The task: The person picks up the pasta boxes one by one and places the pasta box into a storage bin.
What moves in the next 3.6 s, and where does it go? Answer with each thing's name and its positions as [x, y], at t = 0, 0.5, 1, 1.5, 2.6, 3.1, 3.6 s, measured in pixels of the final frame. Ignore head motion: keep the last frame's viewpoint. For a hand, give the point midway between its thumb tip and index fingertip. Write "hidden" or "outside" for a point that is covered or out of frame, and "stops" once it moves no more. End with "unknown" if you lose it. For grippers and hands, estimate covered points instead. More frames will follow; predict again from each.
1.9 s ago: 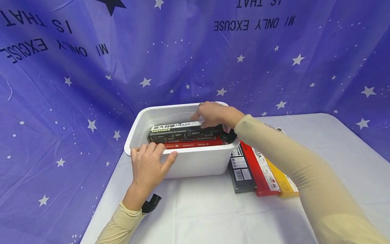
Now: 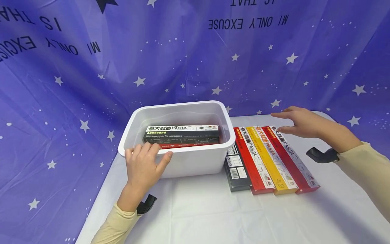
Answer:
right hand: [275, 125] [299, 144] [301, 162] [296, 169] [299, 167] stops

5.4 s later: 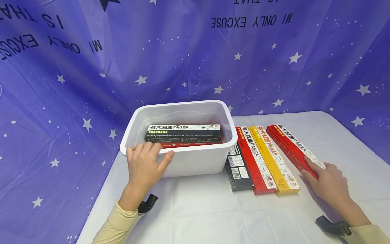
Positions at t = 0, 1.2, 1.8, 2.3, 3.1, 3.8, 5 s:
red pasta box: [296, 150] [287, 118] [265, 98] [230, 97] [194, 106] [179, 115] [176, 119]
right hand: [306, 166] [302, 128] [280, 108] [246, 104] [213, 108] [193, 115] [187, 119]

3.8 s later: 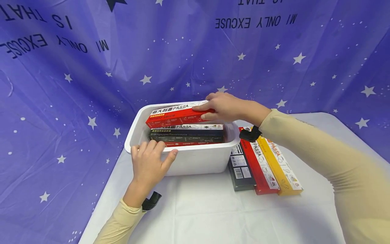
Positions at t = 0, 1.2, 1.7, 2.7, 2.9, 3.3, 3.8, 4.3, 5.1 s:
red pasta box: [183, 115] [180, 118] [180, 118] [185, 125] stops
right hand: [197, 114] [190, 118] [192, 119] [196, 116] [197, 115] [198, 114] [236, 102] [287, 112] [291, 148]

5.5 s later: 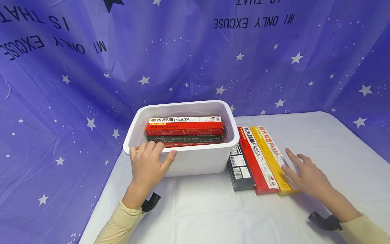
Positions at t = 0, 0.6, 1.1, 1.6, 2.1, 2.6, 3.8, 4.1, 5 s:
yellow pasta box: [274, 158] [273, 156] [273, 155] [275, 153] [278, 151] [279, 150] [280, 125] [270, 108] [225, 102]
right hand: [284, 159] [275, 169] [275, 169] [279, 167] [290, 166] [292, 165] [291, 137] [285, 119] [243, 110]

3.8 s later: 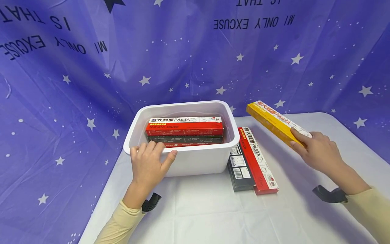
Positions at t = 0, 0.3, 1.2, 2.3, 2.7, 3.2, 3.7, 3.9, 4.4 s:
yellow pasta box: [280, 125] [270, 109] [226, 102] [186, 128] [184, 134] [183, 137] [185, 138] [187, 139] [188, 141]
right hand: [292, 137] [285, 119] [243, 110] [205, 131] [199, 136] [194, 140] [192, 142] stops

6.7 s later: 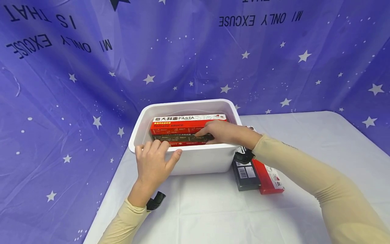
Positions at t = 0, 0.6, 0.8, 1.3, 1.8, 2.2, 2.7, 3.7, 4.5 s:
red pasta box: [266, 172] [266, 172] [266, 172] [266, 172] [266, 172] [261, 155] [263, 152] [267, 145] [268, 146]
right hand: [199, 142] [224, 124] [244, 123] [265, 144] [260, 161] [257, 166] [262, 163] [276, 158] [276, 160]

